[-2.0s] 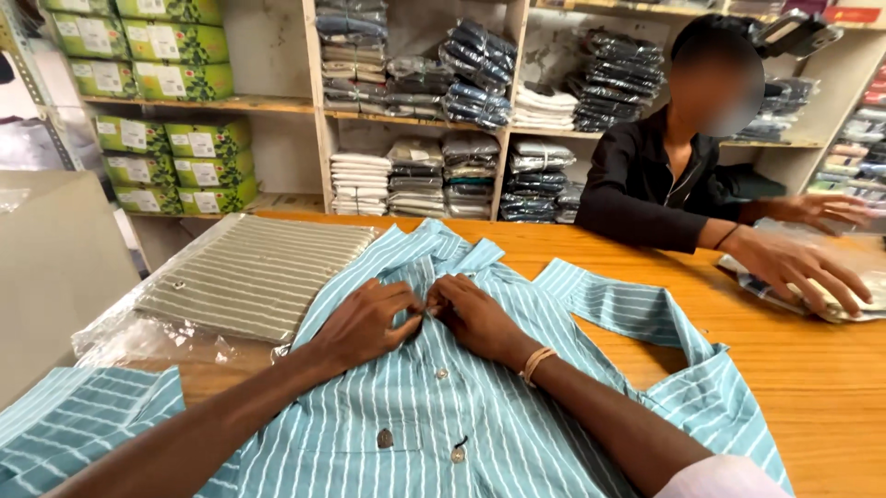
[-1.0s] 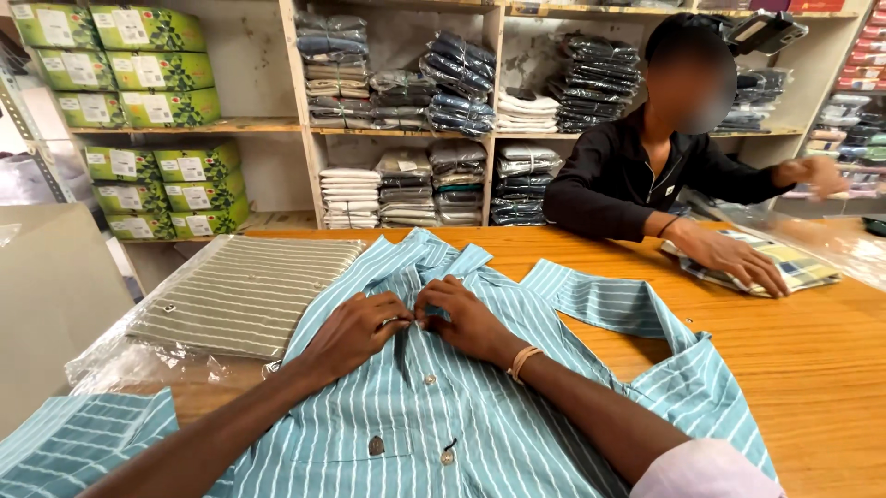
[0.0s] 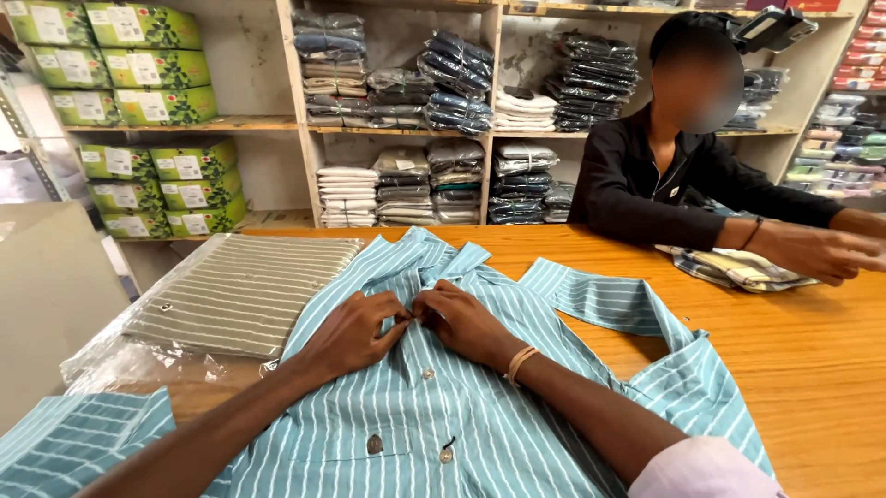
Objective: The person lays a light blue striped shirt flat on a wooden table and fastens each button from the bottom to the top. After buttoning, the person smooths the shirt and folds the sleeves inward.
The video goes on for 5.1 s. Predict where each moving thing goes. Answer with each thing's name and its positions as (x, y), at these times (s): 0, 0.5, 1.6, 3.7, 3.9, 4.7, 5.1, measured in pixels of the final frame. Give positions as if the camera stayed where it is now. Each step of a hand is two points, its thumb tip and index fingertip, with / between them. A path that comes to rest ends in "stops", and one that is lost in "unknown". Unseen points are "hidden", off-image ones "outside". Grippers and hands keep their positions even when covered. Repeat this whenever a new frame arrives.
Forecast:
light blue striped shirt: (436, 387) (436, 386) (466, 401) (437, 413) (373, 416) (395, 452) (390, 437)
left hand: (405, 331)/(404, 322) (408, 322)/(410, 310) (423, 348)/(422, 339) unknown
right hand: (426, 324)/(416, 312) (439, 320)/(427, 303) (434, 323)/(434, 310) (641, 446)/(641, 433) (633, 426)/(633, 414) (412, 353)/(421, 346) (411, 375)/(404, 366)

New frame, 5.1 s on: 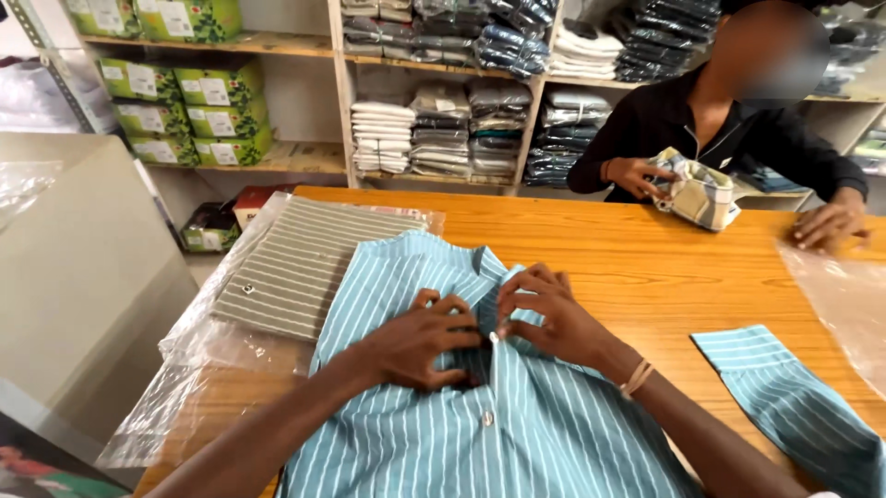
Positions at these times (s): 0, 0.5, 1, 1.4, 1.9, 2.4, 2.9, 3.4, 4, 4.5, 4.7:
light blue striped shirt: (478, 408) (477, 403) (478, 407) (486, 416) (486, 412) (473, 401) (471, 388) (467, 394) (464, 381) (464, 368) (462, 361)
left hand: (466, 382)/(478, 348) (470, 376)/(470, 364) (467, 351)/(472, 350) (464, 343)/(476, 342) (475, 353)/(477, 343) (468, 362)/(468, 348) (469, 359)/(468, 342) (465, 365)/(471, 353) (465, 370)/(468, 361) (465, 376)/(469, 371) (467, 377)/(470, 370)
right hand: (505, 357)/(499, 348) (509, 383)/(489, 377) (490, 376)/(487, 359) (491, 365)/(487, 356) (493, 357)/(489, 350) (483, 361)/(483, 353) (490, 366)/(487, 355) (489, 370)/(490, 356) (496, 357)/(490, 348) (491, 367)/(488, 360) (494, 367)/(491, 360)

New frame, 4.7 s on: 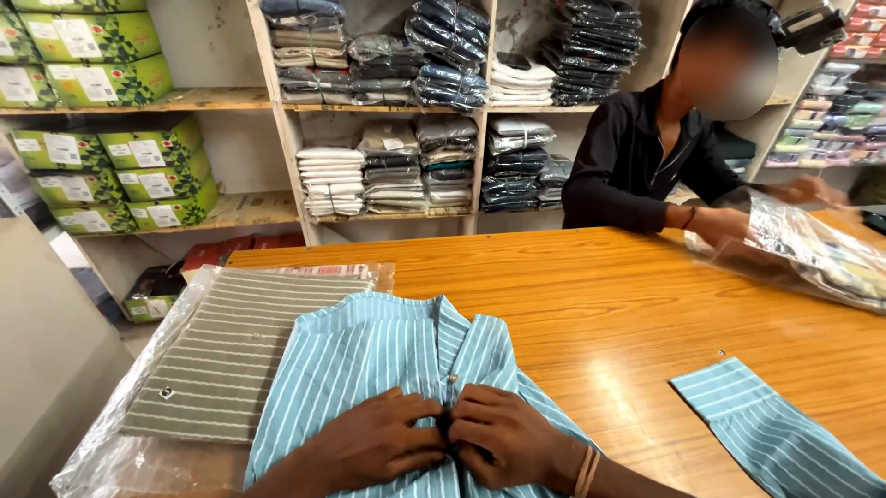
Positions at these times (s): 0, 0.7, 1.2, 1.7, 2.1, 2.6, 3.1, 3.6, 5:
light blue striped shirt: (429, 443) (425, 414) (428, 477) (432, 472) (426, 461) (423, 457) (430, 458) stops
left hand: (435, 464)/(438, 452) (430, 458)/(428, 443) (438, 456)/(435, 438) (438, 461)/(441, 446) (433, 458)/(439, 438) (438, 465)/(434, 451) (406, 434)/(444, 409) (394, 431)/(437, 410) (436, 430)/(451, 406)
right hand: (464, 450)/(458, 443) (457, 459)/(455, 448) (455, 467)/(457, 448) (460, 459)/(461, 439) (475, 466)/(457, 442) (486, 469)/(456, 444) (477, 402)/(461, 384) (469, 424)/(464, 403) (463, 432)/(463, 415)

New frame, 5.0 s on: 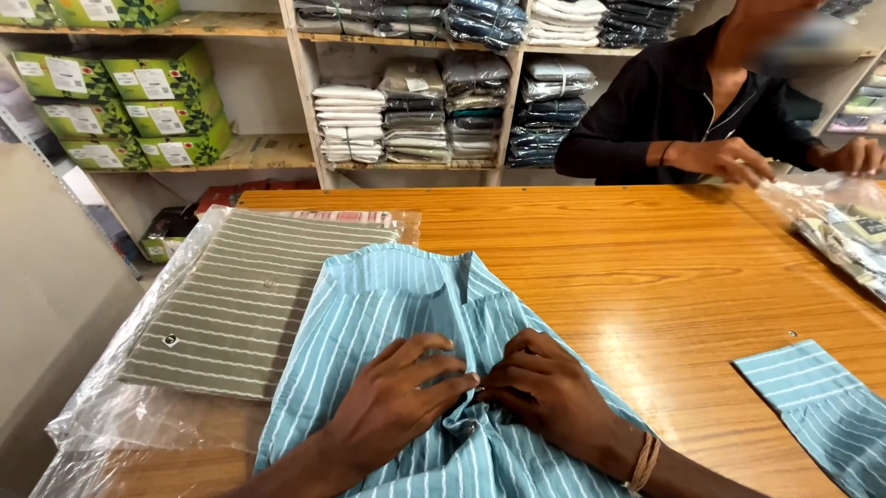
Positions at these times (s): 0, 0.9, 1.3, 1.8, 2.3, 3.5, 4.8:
light blue striped shirt: (454, 426) (459, 432) (462, 425) (450, 416) (441, 381) (441, 365) (432, 391)
left hand: (456, 401)/(474, 377) (456, 396)/(464, 375) (453, 391)/(468, 366) (459, 401)/(462, 387) (459, 405)/(469, 390) (459, 392)/(461, 378) (448, 383)/(446, 354)
right hand: (485, 404)/(486, 386) (498, 383)/(490, 366) (500, 386)/(494, 373) (505, 392)/(490, 384) (489, 398)/(490, 384) (485, 385)/(492, 380) (476, 390)/(481, 378)

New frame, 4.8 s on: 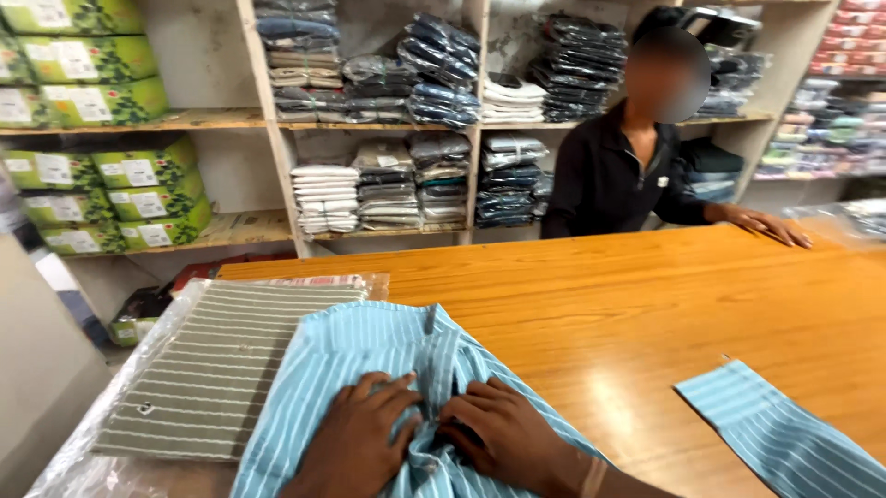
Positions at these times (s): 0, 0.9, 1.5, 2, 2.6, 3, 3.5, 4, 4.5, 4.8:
light blue striped shirt: (408, 443) outside stops
left hand: (420, 428)/(419, 400) outside/(260, 480) outside outside outside outside outside outside outside outside
right hand: (446, 432)/(450, 419) outside outside outside outside outside outside/(712, 479) outside outside/(722, 495) outside

